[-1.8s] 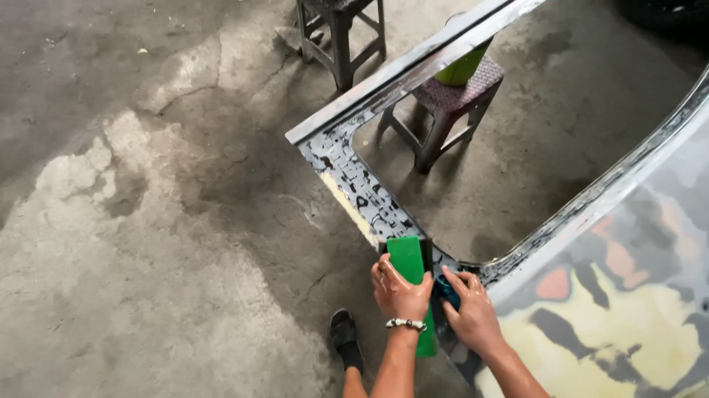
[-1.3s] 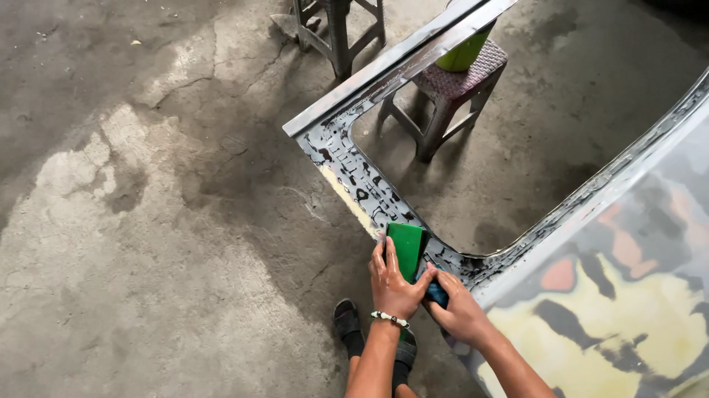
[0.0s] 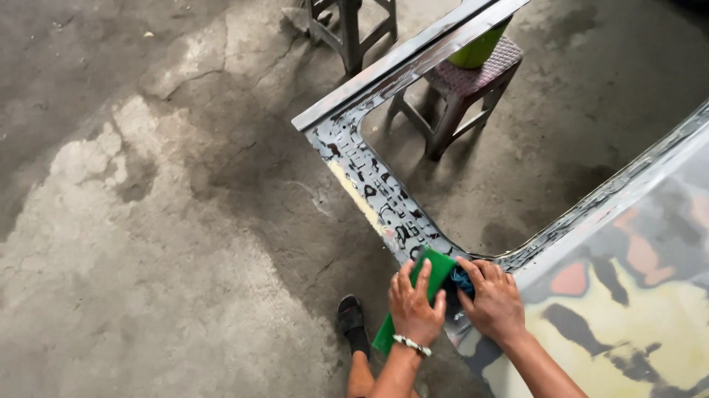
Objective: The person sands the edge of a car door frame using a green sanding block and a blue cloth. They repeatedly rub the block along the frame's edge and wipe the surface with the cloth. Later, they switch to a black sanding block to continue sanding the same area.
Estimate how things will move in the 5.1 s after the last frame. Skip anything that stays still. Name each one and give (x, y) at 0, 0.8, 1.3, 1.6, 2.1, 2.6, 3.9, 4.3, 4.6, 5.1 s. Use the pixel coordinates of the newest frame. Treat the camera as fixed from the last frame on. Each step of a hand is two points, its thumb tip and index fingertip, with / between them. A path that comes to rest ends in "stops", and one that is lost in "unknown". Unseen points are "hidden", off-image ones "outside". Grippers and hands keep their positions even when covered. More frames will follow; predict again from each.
green sanding block with dark sandpaper: (412, 298) (417, 311) (412, 285) (417, 310) (400, 272) (427, 298) (397, 278) (390, 272) (391, 285) (392, 278)
left hand: (439, 293)/(422, 260) (446, 306)/(430, 273) (440, 274)/(423, 246) (447, 302)/(431, 273) (428, 260)/(410, 235) (454, 289)/(439, 258) (423, 260)/(403, 237) (416, 255)/(396, 231) (417, 268)/(395, 243) (417, 262)/(398, 237)
right hand: (458, 291)/(460, 258) (456, 289)/(461, 257) (461, 289)/(466, 257) (461, 291)/(466, 261) (466, 295)/(471, 265) (464, 291)/(470, 262) (459, 295)/(466, 269) stops

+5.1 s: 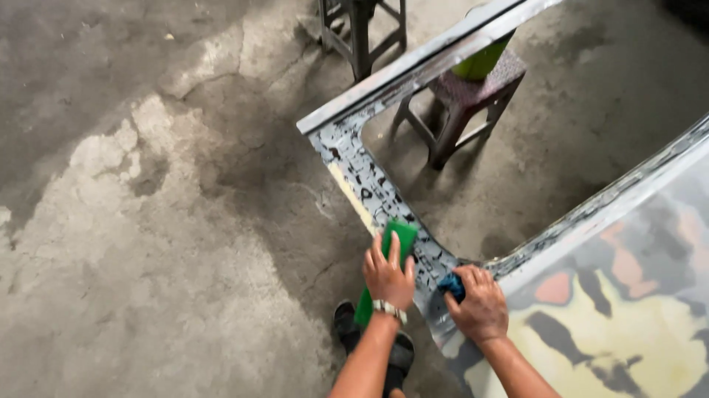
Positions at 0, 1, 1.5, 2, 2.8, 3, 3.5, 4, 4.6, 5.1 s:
green sanding block with dark sandpaper: (385, 273) (405, 270) (413, 281) (404, 274) (359, 232) (389, 268) (343, 220) (343, 208) (360, 207) (380, 245)
blue cloth: (451, 286) (452, 284) (455, 284) (458, 286) (457, 278) (448, 261) (382, 223) (387, 226) (409, 251) (439, 285)
left hand: (411, 259)/(393, 234) (434, 266)/(423, 237) (436, 275)/(424, 245) (424, 268)/(411, 235) (385, 232)/(365, 210) (415, 262)/(395, 233) (363, 207)/(345, 187) (356, 192)/(342, 175) (381, 200)/(369, 175) (404, 235)/(390, 207)
right hand: (447, 295)/(456, 271) (449, 293)/(458, 273) (450, 293)/(459, 271) (452, 286)/(463, 267) (454, 281)/(460, 258) (441, 261)/(451, 239) (378, 228)/(378, 205) (384, 233)/(384, 209) (408, 253)/(408, 234) (437, 296)/(436, 273)

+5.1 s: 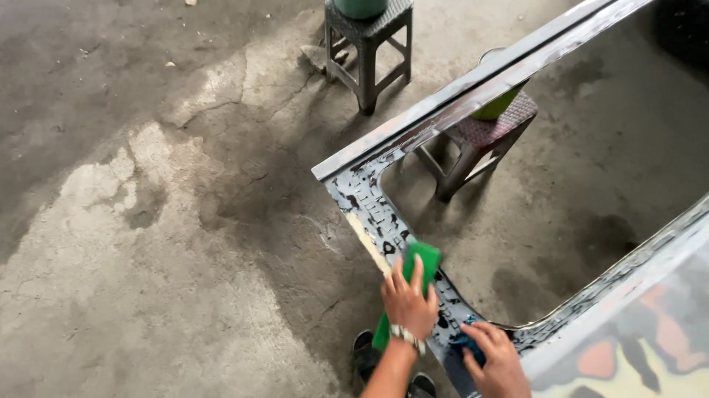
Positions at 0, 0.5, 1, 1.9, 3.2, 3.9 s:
green sanding block with dark sandpaper: (405, 297) (436, 353) (434, 372) (437, 376) (445, 372) (490, 376)
blue cloth: (469, 339) (500, 375) (524, 378) outside (594, 396) outside
left hand: (431, 287)/(416, 257) (455, 353)/(447, 316) (464, 381)/(462, 339) (465, 385)/(468, 353) (474, 370)/(477, 339) (511, 353)/(483, 323)
right hand: (466, 351)/(465, 327) (476, 362)/(469, 338) (503, 360)/(498, 334) (515, 349)/(513, 323) (527, 325)/(538, 306) (524, 340)/(518, 318)

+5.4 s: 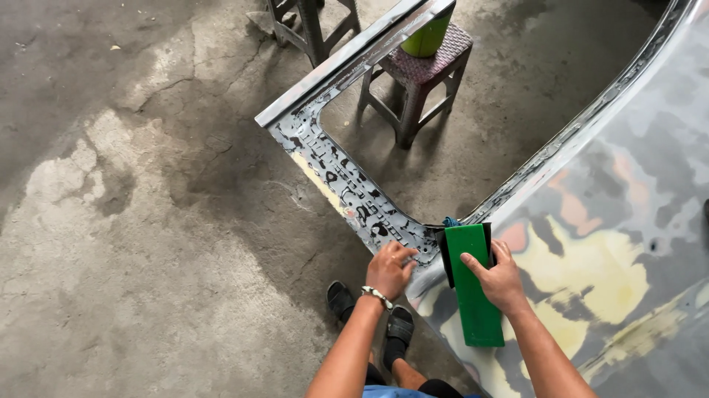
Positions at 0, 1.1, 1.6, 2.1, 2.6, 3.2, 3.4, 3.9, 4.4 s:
green sanding block with dark sandpaper: (474, 283) (426, 301) (373, 309) (361, 307) (363, 305) (360, 299) (357, 293) (355, 292) (369, 304)
blue cloth: (450, 223) (450, 223) (416, 258) (393, 250) (364, 237) (339, 236) (401, 241) (400, 238) (419, 247)
left hand: (412, 258)/(411, 252) (461, 299)/(410, 242) (353, 271)/(378, 272) (335, 269)/(361, 269) (340, 268)/(359, 269) (338, 270)/(351, 266) (354, 262)/(350, 256) (388, 280)/(371, 253) (393, 284)/(376, 261)
right hand: (464, 256)/(477, 243) (486, 255)/(439, 256) (414, 262)/(420, 253) (414, 259)/(417, 247) (376, 257)/(379, 234) (367, 255)/(369, 240) (423, 232)/(425, 237) (414, 267)/(409, 242) (421, 259)/(425, 251)

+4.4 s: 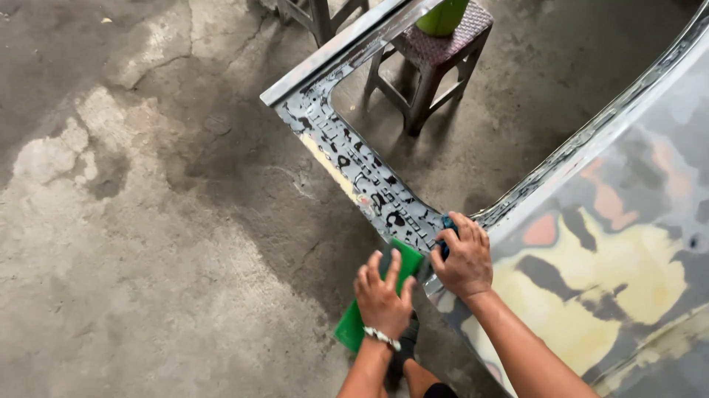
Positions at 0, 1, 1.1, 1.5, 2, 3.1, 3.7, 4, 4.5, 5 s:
green sanding block with dark sandpaper: (380, 295) (378, 284) (391, 296) (391, 290) (384, 280) (391, 279) (387, 273) (397, 284) (398, 272) (399, 288)
blue cloth: (448, 234) (449, 245) (450, 246) (452, 246) (453, 246) stops
left hand: (405, 275)/(388, 250) (411, 264)/(394, 239) (417, 274)/(399, 247) (421, 269)/(405, 240) (418, 264)/(398, 238) (430, 263)/(418, 236) (425, 263)/(413, 236) (433, 266)/(421, 241) (431, 262)/(416, 232) (433, 268)/(417, 240)
right hand: (435, 250)/(440, 241) (441, 241)/(443, 240) stops

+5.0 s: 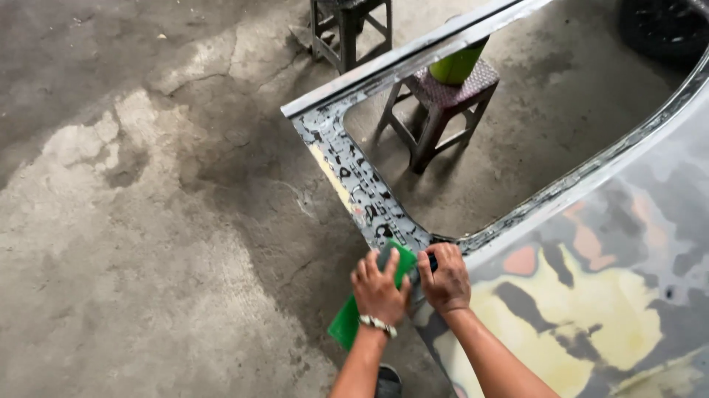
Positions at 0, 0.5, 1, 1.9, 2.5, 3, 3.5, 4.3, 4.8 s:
green sanding block with dark sandpaper: (372, 294) (358, 273) (372, 296) (359, 271) (349, 250) (342, 243) (344, 247) (349, 262) (347, 241)
blue cloth: (432, 262) (429, 261) (428, 262) (415, 262) (424, 267) (390, 238) (389, 235) (401, 258) (402, 267)
left hand: (408, 281)/(396, 251) (387, 248)/(367, 228) (395, 264)/(374, 243) (388, 247)/(368, 226) (384, 236)/(372, 210) (374, 225)/(358, 201) (378, 228)/(362, 206) (381, 245)/(365, 221) (377, 221)/(361, 200)
right hand: (420, 253)/(427, 253) (418, 252)/(426, 254) (415, 253)/(424, 255) (407, 265)/(415, 253) (415, 272)/(420, 261) (384, 232)/(388, 224) (383, 233)/(389, 224) (406, 239)/(403, 244) (396, 289)/(395, 247)

